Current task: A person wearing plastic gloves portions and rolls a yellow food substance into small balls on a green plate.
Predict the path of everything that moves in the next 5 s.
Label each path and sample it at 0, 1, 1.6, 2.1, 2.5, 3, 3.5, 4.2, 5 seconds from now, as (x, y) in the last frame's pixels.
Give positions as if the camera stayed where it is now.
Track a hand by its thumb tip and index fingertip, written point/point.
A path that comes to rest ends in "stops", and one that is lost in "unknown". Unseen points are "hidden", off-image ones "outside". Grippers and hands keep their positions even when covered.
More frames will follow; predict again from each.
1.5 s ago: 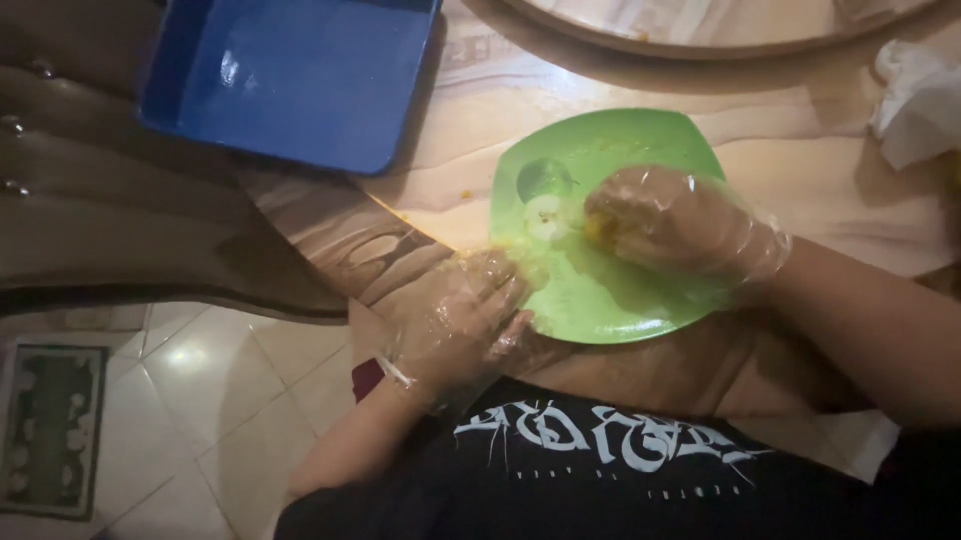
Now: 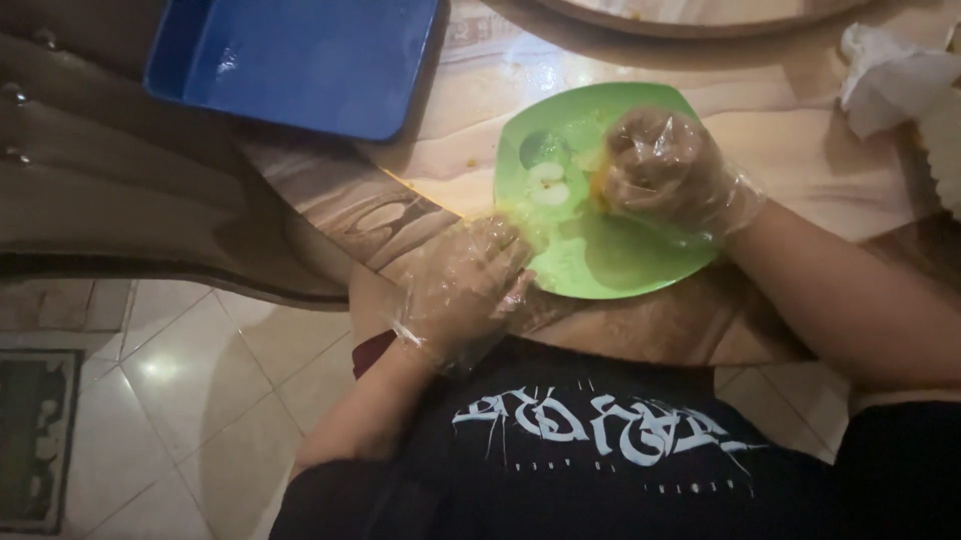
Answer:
lump of yellow dough: (607, 181) (617, 175) (598, 170) (608, 161) (600, 162) (609, 156) stops
right hand: (602, 178)/(608, 160) (617, 214)/(595, 137) (608, 167)/(586, 143) (608, 172)/(593, 129) (589, 158)/(590, 141) (597, 167)/(598, 131) (600, 152)/(587, 122) (613, 147)/(602, 124) (603, 153)/(603, 140)

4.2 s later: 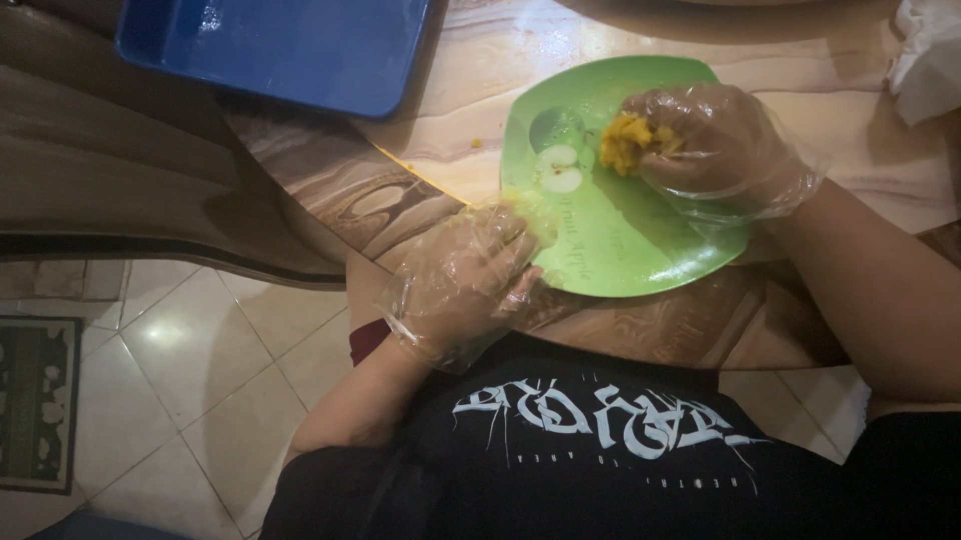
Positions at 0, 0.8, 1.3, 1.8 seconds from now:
left hand: (532, 266)/(532, 238) (523, 280)/(554, 240) outside (680, 353)/(736, 196)
right hand: (636, 132)/(625, 105) (625, 139)/(626, 124) (636, 150)/(629, 110) (630, 148)/(635, 128)

